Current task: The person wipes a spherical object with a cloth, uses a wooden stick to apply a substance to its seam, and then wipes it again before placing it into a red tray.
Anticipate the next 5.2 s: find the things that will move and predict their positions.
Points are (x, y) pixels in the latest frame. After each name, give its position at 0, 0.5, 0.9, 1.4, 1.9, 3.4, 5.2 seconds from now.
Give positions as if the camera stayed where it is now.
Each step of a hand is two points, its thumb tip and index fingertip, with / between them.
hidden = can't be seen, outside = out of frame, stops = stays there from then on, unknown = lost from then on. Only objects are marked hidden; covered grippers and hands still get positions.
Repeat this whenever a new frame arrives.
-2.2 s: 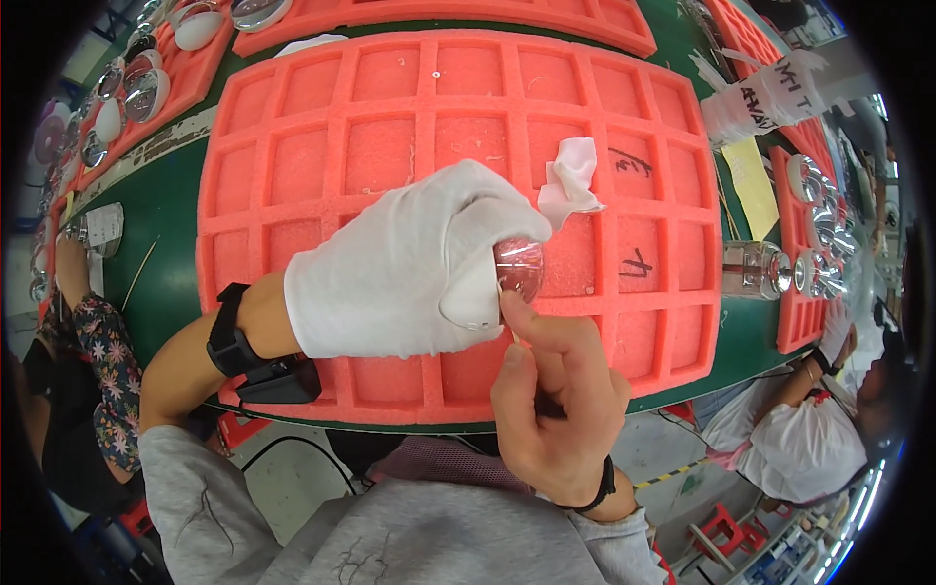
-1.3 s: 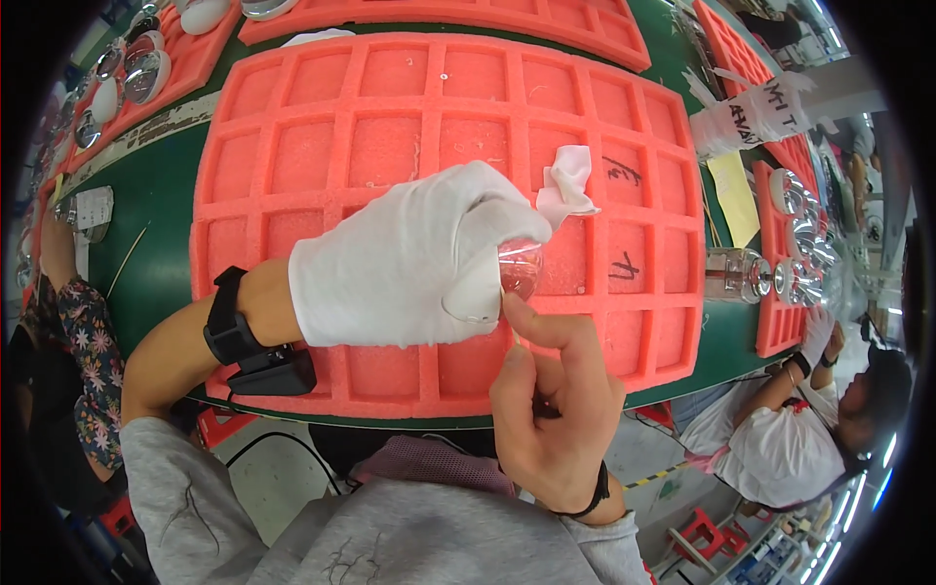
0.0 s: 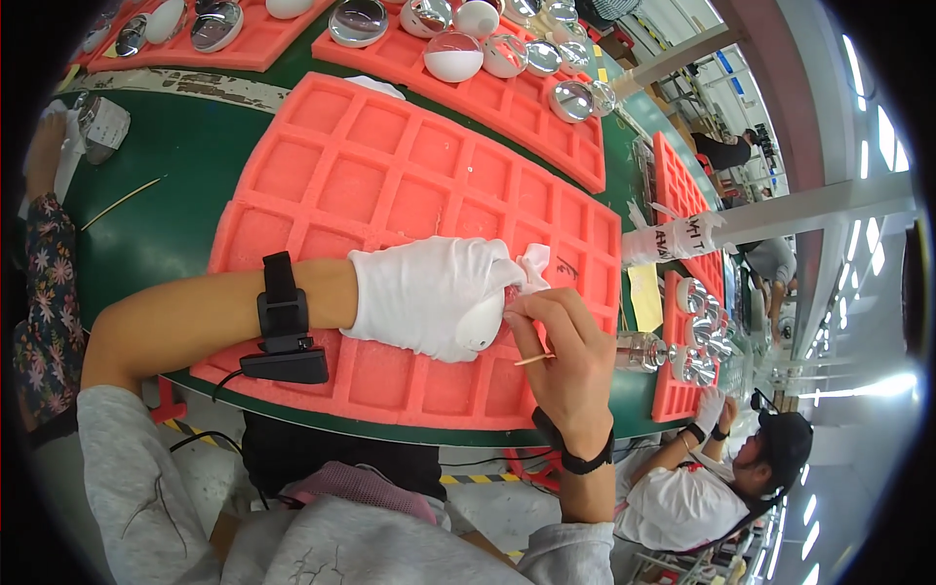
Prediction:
white and clear sphere: (483, 313) (479, 313) (475, 320) (469, 322) stops
thin wooden stick: (532, 358) (520, 354) (511, 350) (473, 367) (471, 363) hidden (478, 340)
left hand: (474, 329)/(507, 294) (475, 344)/(517, 290) (456, 350)/(511, 309) (457, 342)/(508, 311) (443, 353)/(507, 310) (443, 353)/(509, 304) (448, 345)/(505, 301)
right hand: (515, 316)/(524, 308) (565, 311)/(560, 307) (511, 370)/(510, 336) (472, 375)/(481, 354) (470, 373)/(474, 359) unknown

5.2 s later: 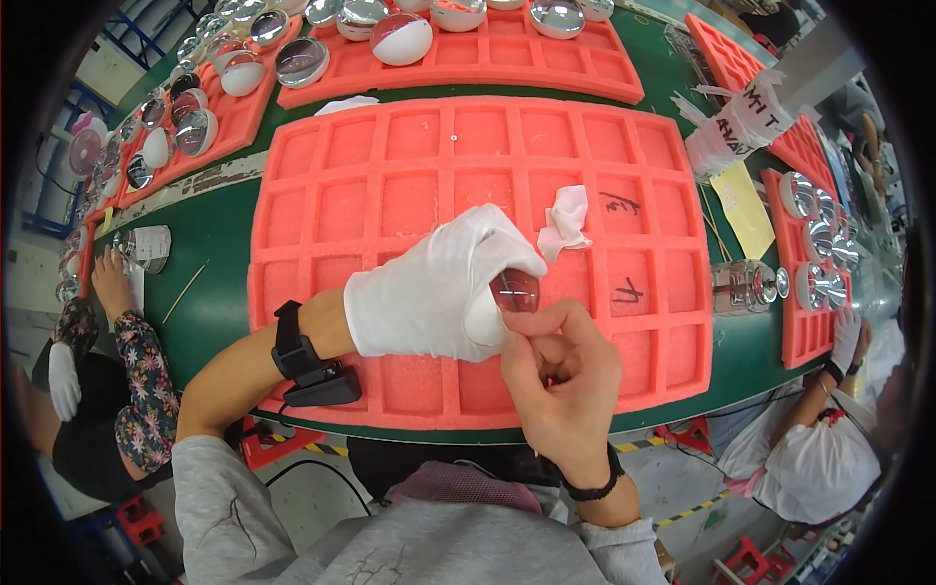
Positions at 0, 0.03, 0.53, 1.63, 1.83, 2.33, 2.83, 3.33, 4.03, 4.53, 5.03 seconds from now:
white and clear sphere: (500, 301) (500, 300) (503, 303) (511, 310) (512, 312) (512, 300) (510, 296) (494, 307) (495, 309) (486, 301) (480, 298)
thin wooden stick: (507, 325) (503, 319) (527, 315) (565, 349) (575, 345) (557, 340) (540, 335) (510, 359) (506, 357) (553, 346) (537, 334)
left hand: (494, 334)/(535, 270) (494, 332)/(534, 269) (498, 329)/(534, 270) (514, 299)/(527, 270) (509, 299)/(539, 246) (510, 318)/(530, 263) (508, 344)/(536, 263) (492, 343)/(536, 285) (493, 351)/(540, 292) (485, 354)/(533, 282) (476, 360)/(520, 279)
right hand: (511, 342)/(514, 335) (508, 337)/(512, 329) (532, 335)/(535, 324) (543, 312)/(545, 312) (553, 309)/(555, 313) (591, 291)/(592, 273) (545, 353)/(547, 331) (518, 373)/(516, 356) (512, 368)/(510, 349) (545, 366)/(554, 336) (539, 358)/(539, 309)

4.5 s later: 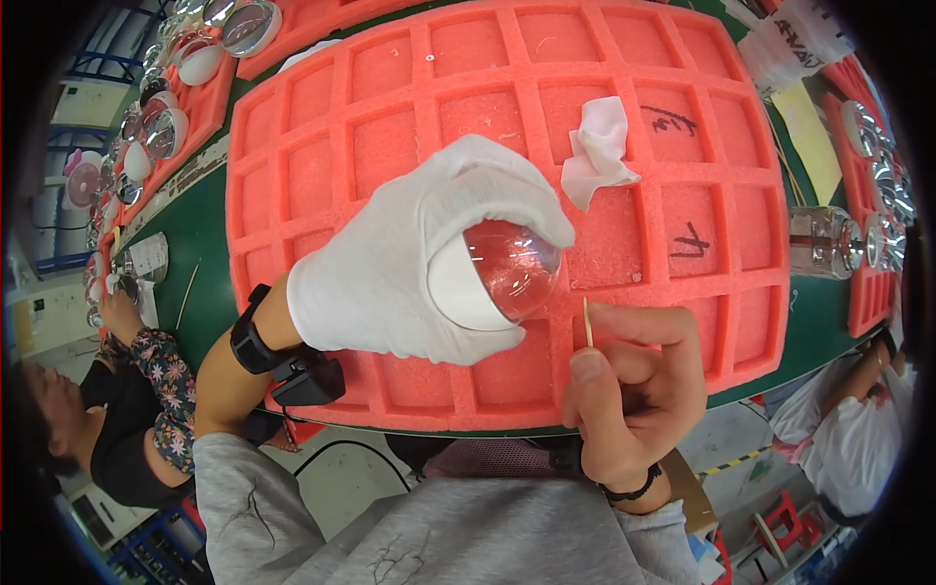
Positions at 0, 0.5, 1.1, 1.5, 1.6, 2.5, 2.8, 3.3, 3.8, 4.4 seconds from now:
white and clear sphere: (491, 272) (480, 271) (478, 280) (457, 298) (461, 297) (470, 284) (482, 276) (496, 284) (504, 283) (504, 283)
thin wooden stick: (588, 328) (566, 310) (542, 313) (534, 331) (534, 332) (534, 324) (546, 319) (533, 340) (535, 327) (536, 327)
left hand: (499, 339)/(553, 242) (487, 349)/(532, 241) (482, 382)/(524, 310) (451, 374)/(451, 367) (453, 379)/(462, 368) (417, 363)/(461, 331) (421, 383)/(478, 313) (501, 325)/(563, 260) (510, 320)/(559, 271) (509, 319)/(553, 269)
right hand: (578, 354)/(589, 314) (569, 343)/(567, 276) (545, 347)/(550, 272) (536, 363)/(545, 292) (536, 362)/(545, 291) (532, 355)/(544, 278) (535, 359)/(560, 279) (521, 362)/(538, 328) (541, 349)/(540, 327) (541, 345)/(540, 326)

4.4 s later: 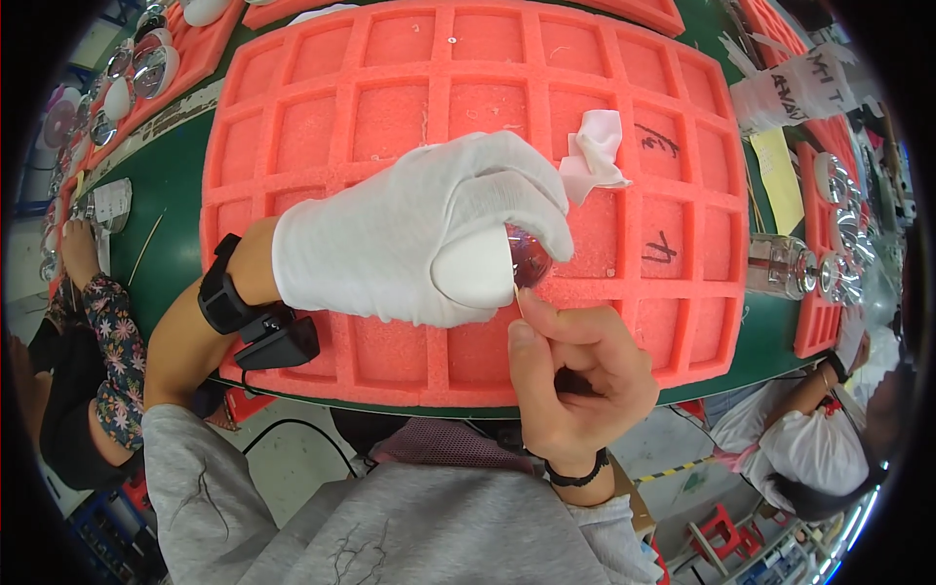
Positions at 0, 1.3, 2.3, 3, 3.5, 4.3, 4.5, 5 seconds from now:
thin wooden stick: (519, 306) (516, 312) (591, 334) (521, 296) (516, 307) (499, 287) (503, 304) (504, 304)
left hand: (491, 297)/(545, 252) (490, 296)/(535, 255) (484, 293)/(541, 248) (486, 290)/(546, 247) (477, 287)/(541, 249) (479, 308)/(542, 253) stops
right hand: (521, 324)/(525, 305) (516, 319)/(519, 313) (581, 319)/(611, 278) (513, 320)/(530, 321) (515, 330)/(529, 340) (494, 314)/(510, 316) (497, 327)/(513, 330) (502, 328)/(513, 332)

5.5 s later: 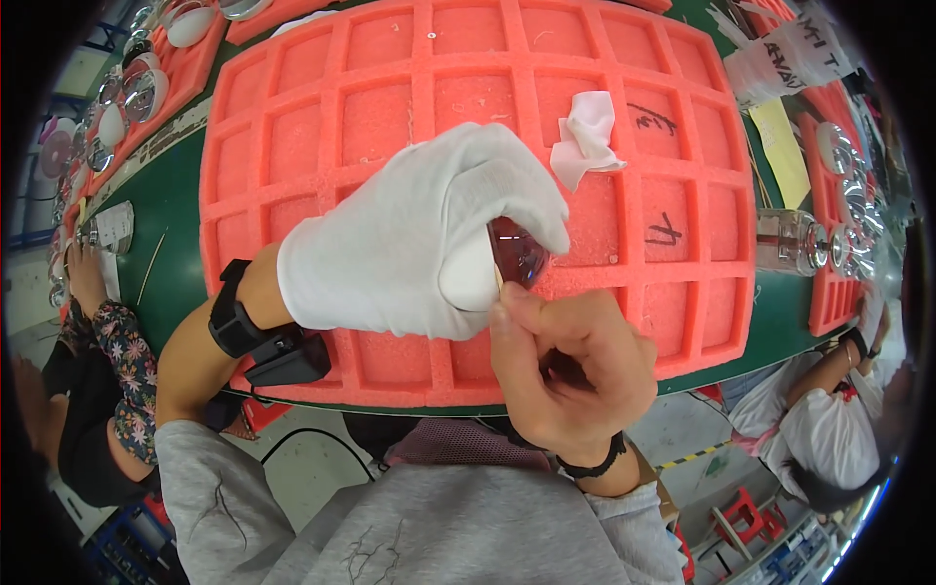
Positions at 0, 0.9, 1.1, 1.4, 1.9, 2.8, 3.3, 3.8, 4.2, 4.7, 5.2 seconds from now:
thin wooden stick: (499, 282) (684, 269) (683, 261) (521, 328) (505, 324) (498, 314) (515, 315) (531, 316) (507, 308) (516, 305) (508, 281)
left hand: (481, 312)/(540, 250) (522, 257)/(543, 221) (508, 233)/(547, 199) (496, 315)/(556, 236) (483, 301)/(548, 253) (482, 306)/(550, 258) (477, 303)/(540, 251) (492, 334)/(539, 257) (475, 300)/(541, 259) stops
right hand: (501, 317)/(516, 328) (685, 297)/(694, 276) (694, 281)/(699, 254) (526, 342)/(534, 319) (504, 334)/(514, 330) (502, 333)/(510, 328) (523, 312)/(537, 304) (532, 331)/(546, 316) (511, 325)/(518, 322) (517, 321)/(521, 328) (510, 303)/(517, 312)

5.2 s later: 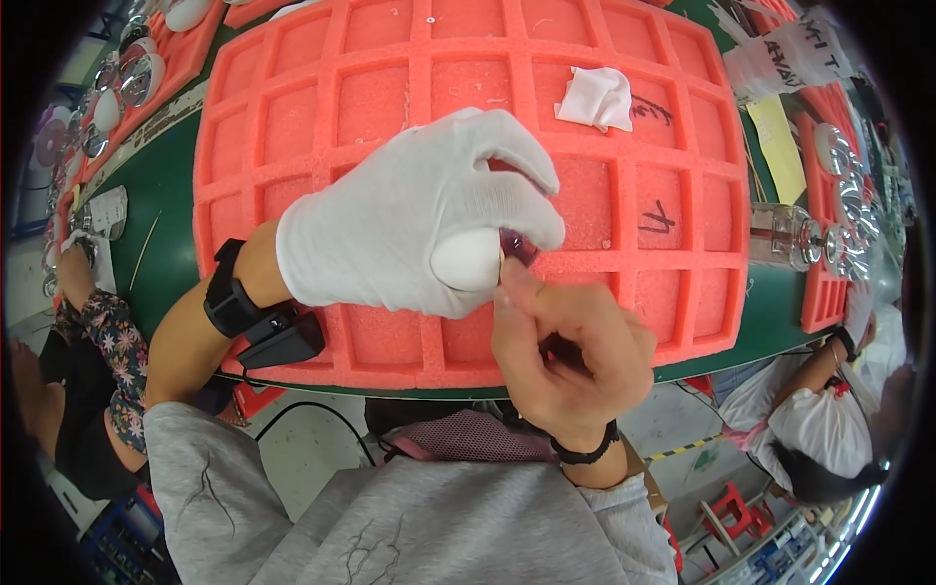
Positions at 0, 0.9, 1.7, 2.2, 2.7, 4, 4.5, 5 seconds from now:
white and clear sphere: (487, 247) (495, 242) (524, 239) (522, 233) (505, 212) (488, 211) stops
thin wooden stick: (502, 260) (542, 396) (598, 328) (591, 300) (584, 276) (504, 254) stops
left hand: (469, 280)/(535, 238) (489, 285)/(545, 226) (509, 233)/(531, 199) (507, 248)/(550, 190) (497, 256)/(556, 189) (483, 256)/(543, 175) (498, 254)/(549, 179) (498, 261)/(548, 184)
right hand: (502, 283)/(510, 292) (553, 289)/(567, 283) (561, 249)/(561, 247) (626, 252)/(622, 261) (570, 298)/(559, 237) (514, 279)/(504, 267) stops

